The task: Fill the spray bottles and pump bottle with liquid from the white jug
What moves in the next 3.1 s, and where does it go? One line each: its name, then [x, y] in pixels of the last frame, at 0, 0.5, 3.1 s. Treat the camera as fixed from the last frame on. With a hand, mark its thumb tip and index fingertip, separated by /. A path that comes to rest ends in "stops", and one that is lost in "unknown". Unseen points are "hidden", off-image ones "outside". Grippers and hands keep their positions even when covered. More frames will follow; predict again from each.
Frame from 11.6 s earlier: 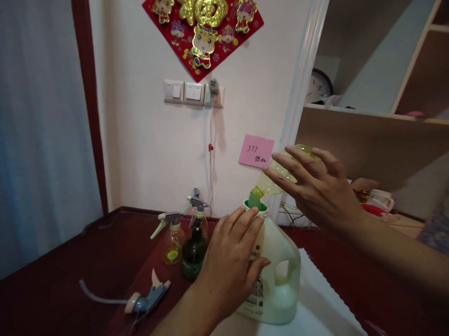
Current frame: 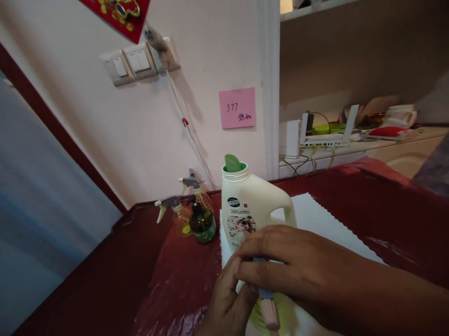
yellow-green ribbed spray bottle: [275, 314] [264, 303] [173, 242]
blue-grey spray head with pink nozzle: [265, 291] [231, 269] [143, 229]
left hand: [258, 277]/[259, 258] [278, 310]/[267, 269] [180, 239]/[167, 229]
right hand: [265, 277]/[236, 280] [257, 255]/[242, 255] [278, 316]/[263, 292]

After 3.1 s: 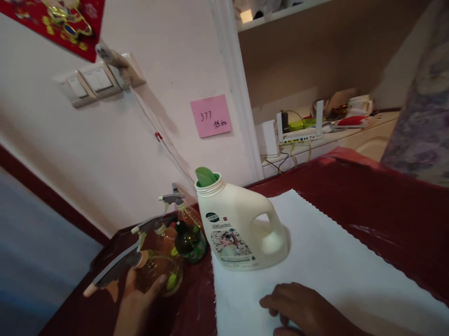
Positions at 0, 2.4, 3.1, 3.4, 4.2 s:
blue-grey spray head with pink nozzle: [118, 267] [101, 283] stops

